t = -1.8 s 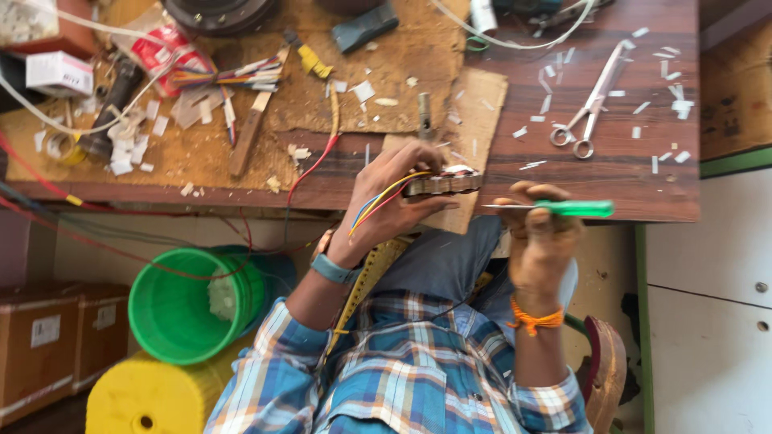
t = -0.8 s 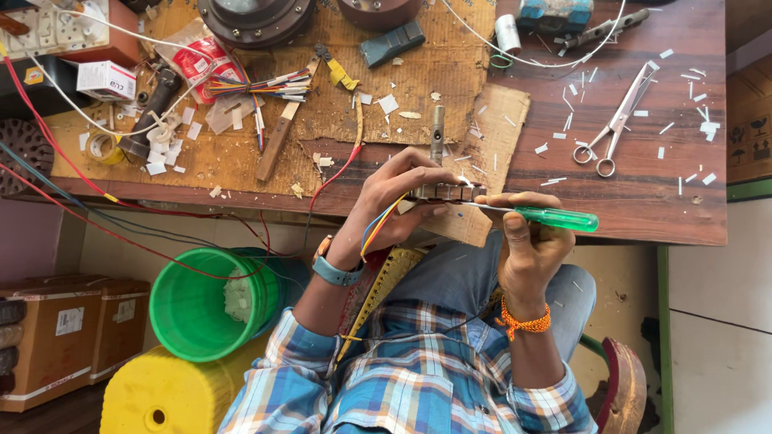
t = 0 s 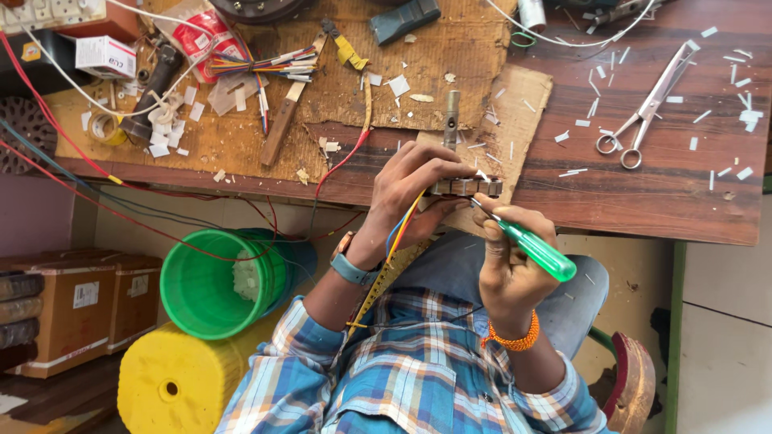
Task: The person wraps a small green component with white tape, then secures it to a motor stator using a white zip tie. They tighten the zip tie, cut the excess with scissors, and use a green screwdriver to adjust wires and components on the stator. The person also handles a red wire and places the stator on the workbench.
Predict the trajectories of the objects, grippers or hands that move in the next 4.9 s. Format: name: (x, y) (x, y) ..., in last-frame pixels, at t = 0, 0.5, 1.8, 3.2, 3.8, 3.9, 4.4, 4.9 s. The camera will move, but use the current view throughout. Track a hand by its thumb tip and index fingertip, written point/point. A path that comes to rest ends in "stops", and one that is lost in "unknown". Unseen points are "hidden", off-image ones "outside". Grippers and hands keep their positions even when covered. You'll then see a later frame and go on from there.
round motor stator with copper windings and coloured leads: (461, 188) (446, 178) (460, 176) (433, 174) (435, 176) (437, 177) (449, 188) (454, 192)
green-handled screwdriver: (525, 240) (541, 214) (537, 216) (595, 299) (499, 232) (498, 226) (502, 237) (509, 237)
left hand: (468, 205)/(471, 169) (453, 195)/(457, 154) (467, 191)/(470, 153) (429, 192)/(423, 153) (428, 198)/(435, 156) (430, 200)/(437, 157) (446, 209)/(453, 161) (450, 210)/(460, 164)
right hand: (486, 220)/(500, 207) (496, 205)/(505, 183) (496, 205)/(512, 188) (623, 337)/(603, 300) (493, 241)/(493, 210) (481, 227)/(483, 198) (496, 237)/(491, 208) (502, 237)/(495, 213)

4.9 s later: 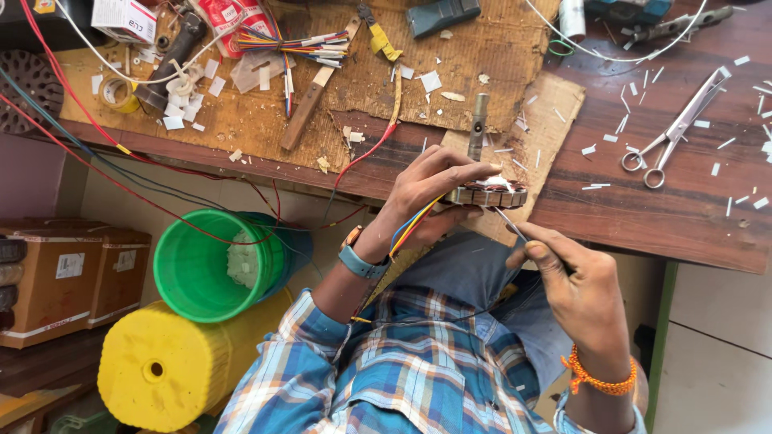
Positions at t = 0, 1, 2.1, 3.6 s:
round motor stator with copper windings and coloured leads: (482, 195) (477, 183) (481, 171) (485, 176)
green-handled screwdriver: (532, 245) (543, 212) (515, 215) (722, 252)
left hand: (475, 212)/(494, 167) (473, 201)/(498, 169) (473, 187)/(489, 152) (476, 195)/(498, 154)
right hand: (525, 244)/(519, 220) (532, 211)/(522, 200) (506, 214)/(510, 206) (699, 262)/(684, 232)

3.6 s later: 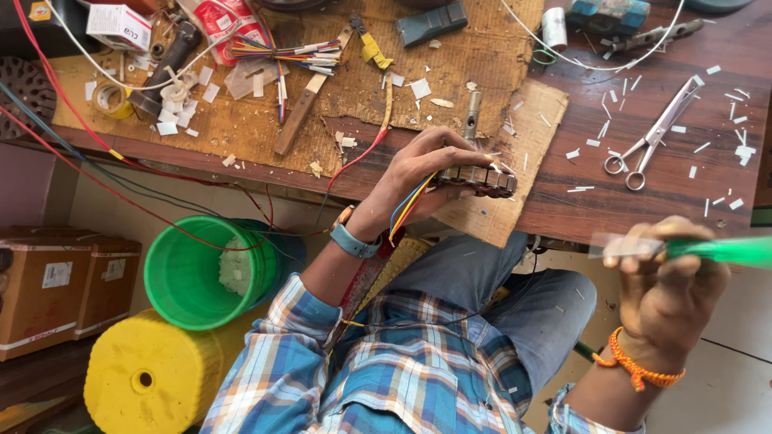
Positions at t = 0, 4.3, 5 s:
round motor stator with copper windings and coloured leads: (474, 180) hidden (461, 155)
green-handled screwdriver: (700, 250) (629, 385) (646, 376)
left hand: (466, 198)/(486, 158) (525, 184)/(554, 158) (468, 156)/(465, 117)
right hand: (679, 260)/(664, 232) (624, 370)/(638, 366) (630, 370)/(642, 368)

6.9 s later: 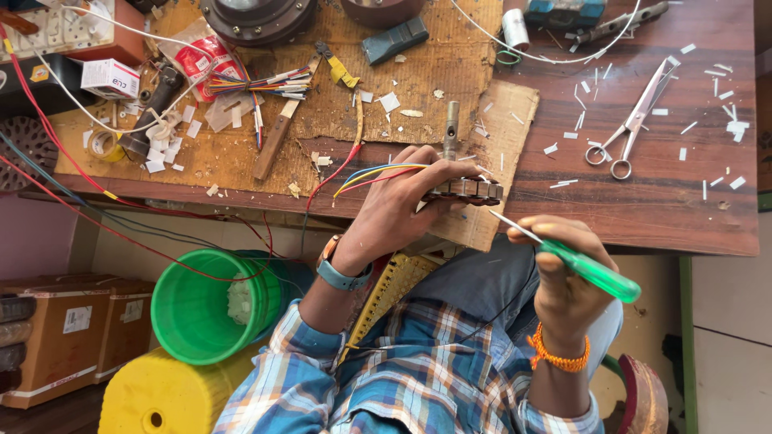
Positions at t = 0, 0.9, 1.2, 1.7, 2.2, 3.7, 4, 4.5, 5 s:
round motor stator with copper windings and coloured leads: (460, 190) (452, 198) (452, 198) (447, 191) (442, 192) (434, 183) (434, 183) (434, 183) (428, 183)
green-handled screwdriver: (572, 259) (528, 246) (533, 235) (566, 225) (546, 218) (523, 202) (524, 202) (524, 200) (540, 214)
left hand: (462, 209)/(478, 170) (465, 217)/(470, 178) (465, 218)/(469, 179) (453, 208)/(453, 170) (446, 213)/(448, 172) (442, 198)/(449, 159) (441, 198)/(449, 157) (442, 196)/(447, 158) (426, 195)/(428, 158)
right hand: (543, 263)/(542, 228) (496, 241)/(504, 219) (509, 236)/(517, 202) (554, 227)/(545, 205) (532, 222)/(524, 199) (517, 205)/(512, 185) (518, 205)/(511, 185) (516, 200)/(507, 187) (532, 215)/(527, 198)

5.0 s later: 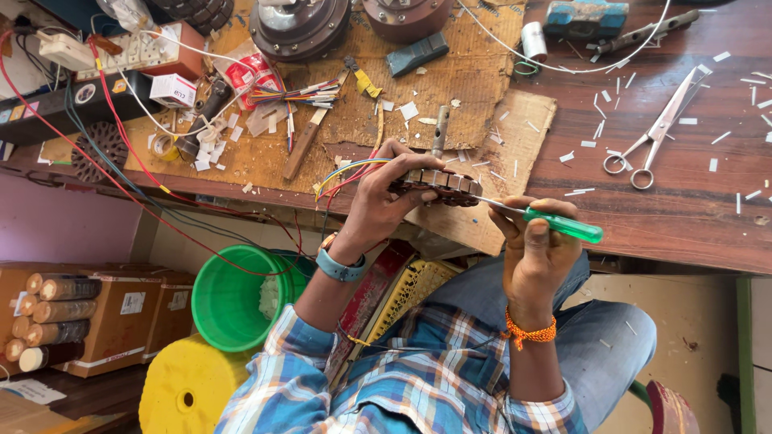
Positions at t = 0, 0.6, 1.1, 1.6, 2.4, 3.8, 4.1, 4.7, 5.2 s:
round motor stator with copper windings and coloured leads: (438, 187) (440, 183) (467, 188) (438, 174) (411, 197) (470, 173) (469, 180) (466, 177) (470, 182)
green-handled screwdriver: (549, 221) (520, 237) (541, 208) (500, 150) (480, 192) (581, 249) (555, 255) (512, 211) (535, 189)
left hand: (437, 198)/(438, 163) (438, 193)/(438, 155) (429, 179)/(415, 124) (432, 231)/(388, 159) (338, 241)/(359, 223) (464, 200)/(476, 119) (462, 208)/(482, 139) (459, 214)/(467, 177) (461, 216)/(471, 188)
right hand: (540, 221)/(537, 204) (494, 228)/(505, 212) (547, 205)/(533, 190) (505, 146)/(496, 135) (468, 176)/(482, 157) (617, 263)/(638, 220) (587, 254)/(572, 247) (506, 228)/(509, 202) (527, 217)/(508, 193)

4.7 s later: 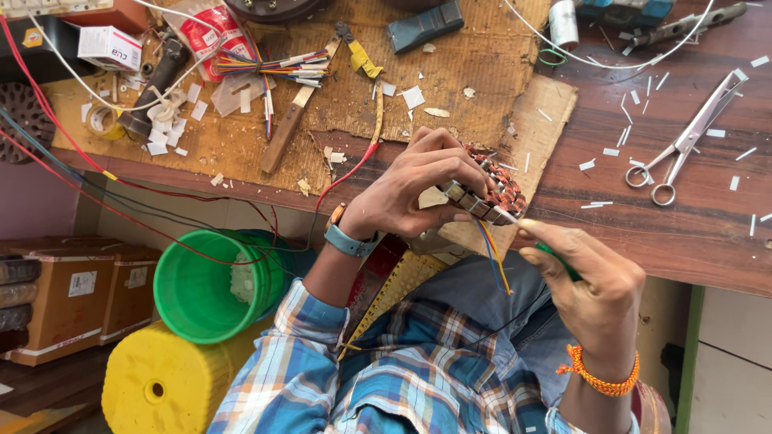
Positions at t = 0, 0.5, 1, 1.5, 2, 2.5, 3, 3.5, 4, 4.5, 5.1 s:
round motor stator with copper windings and coloured leads: (481, 187) (485, 194) (484, 191) (496, 195) (495, 199) (498, 201) (498, 207) (499, 196) (495, 205) (486, 207) (489, 200)
green-handled screwdriver: (549, 250) (576, 224) (543, 208) (530, 255) (629, 323) (632, 365) (665, 404) (628, 243) (592, 121) stops
left hand: (470, 228)/(483, 188) (473, 231)/(487, 201) (457, 226)/(467, 200) (473, 230)/(482, 203) (471, 231)/(494, 201) (466, 230)/(490, 209) (468, 236)/(501, 198) (475, 223)/(507, 182) (485, 231)/(516, 173) (439, 224)/(451, 186) (471, 213)/(520, 166)
right hand: (522, 249)/(529, 221) (545, 235)/(527, 208) (530, 220)/(500, 198) (516, 255)/(516, 224) (648, 317)/(655, 286) (621, 380)/(648, 357) (649, 386)/(633, 368) (674, 284)/(660, 274) (603, 378)/(599, 359) (562, 387)/(552, 372) (527, 387)/(517, 373)

